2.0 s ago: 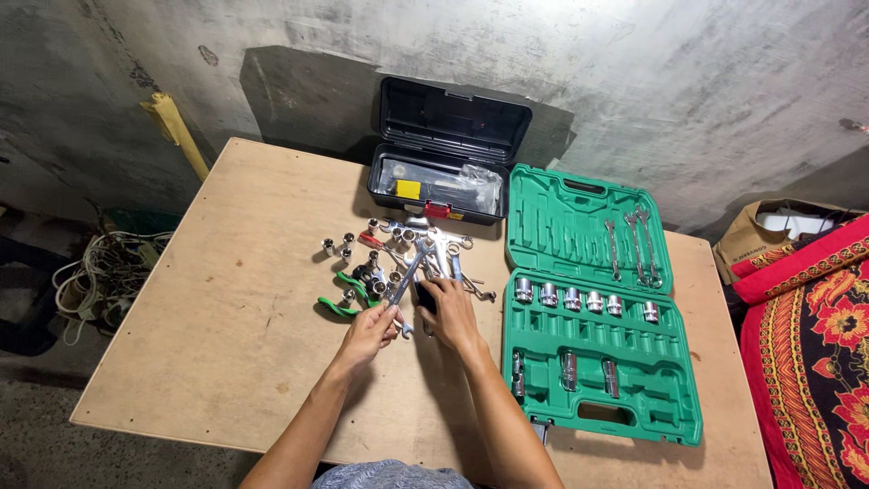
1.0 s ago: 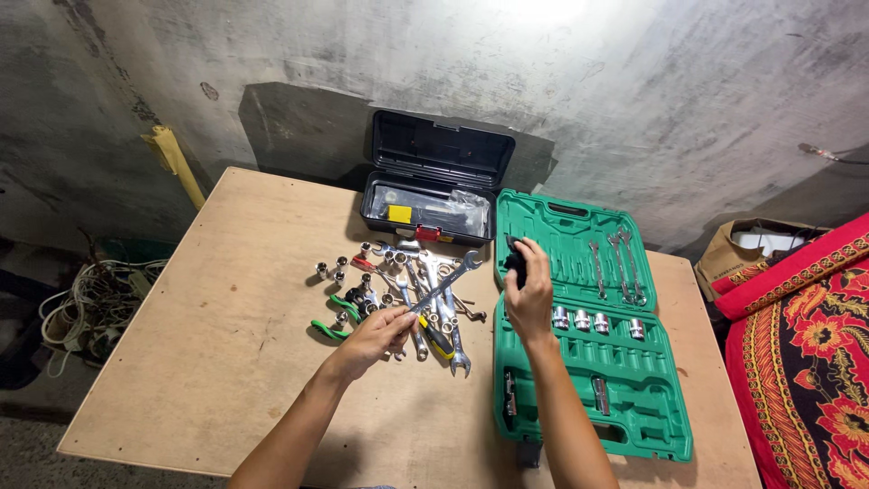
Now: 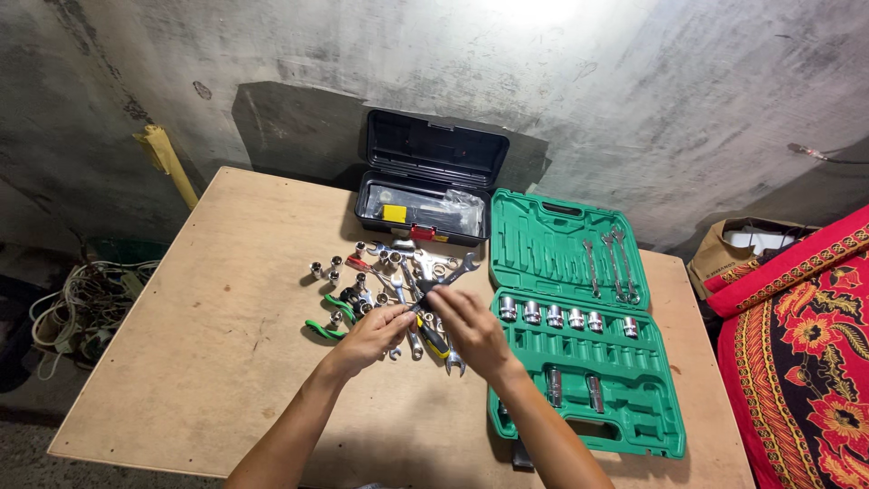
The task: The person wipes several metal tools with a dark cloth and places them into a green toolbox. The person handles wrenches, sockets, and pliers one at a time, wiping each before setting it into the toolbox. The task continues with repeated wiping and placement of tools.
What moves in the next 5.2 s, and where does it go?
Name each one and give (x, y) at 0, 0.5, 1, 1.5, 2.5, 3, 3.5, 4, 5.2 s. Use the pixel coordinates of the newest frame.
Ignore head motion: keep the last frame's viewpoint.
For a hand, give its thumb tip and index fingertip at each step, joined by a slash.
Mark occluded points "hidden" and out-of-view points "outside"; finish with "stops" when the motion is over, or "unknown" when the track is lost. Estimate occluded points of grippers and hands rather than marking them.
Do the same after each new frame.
dark wiping cloth: (432, 292) (512, 248) (502, 259) (447, 295) (504, 253) (457, 289) (513, 267) (503, 265) (449, 299)
right hand: (445, 315)/(437, 293) (508, 269)/(506, 241) (495, 270)/(490, 253) (449, 308)/(436, 294) (506, 265)/(501, 244) (459, 303)/(447, 284) (507, 278)/(518, 248) (504, 278)/(496, 252) (455, 312)/(448, 294)

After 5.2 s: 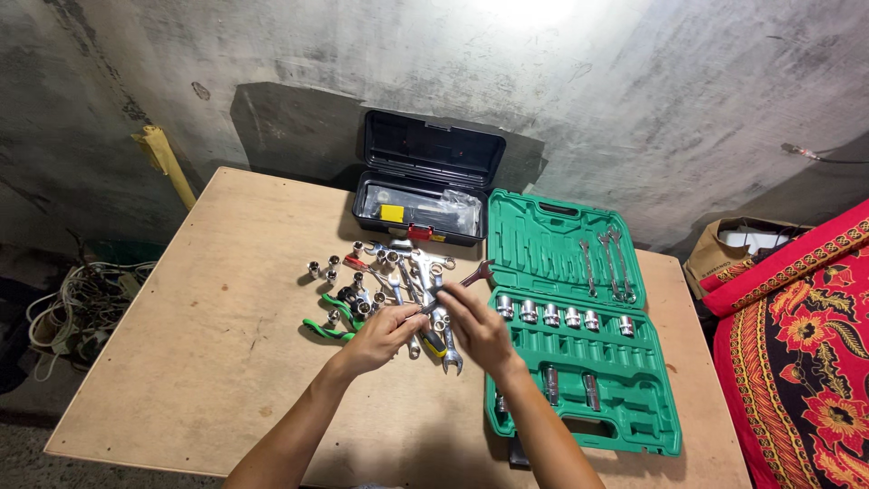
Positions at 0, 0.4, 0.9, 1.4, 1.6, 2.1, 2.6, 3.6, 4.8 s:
dark wiping cloth: (444, 299) (514, 259) (495, 264) (444, 301) (478, 272) (446, 294) (512, 258) (453, 301) (497, 266)
right hand: (450, 312)/(443, 294) (512, 272)/(513, 247) (496, 272)/(495, 253) (448, 309)/(442, 293) (481, 278)/(477, 260) (448, 311)/(440, 292) (509, 275)/(502, 244) (448, 314)/(445, 293) (498, 277)/(504, 256)

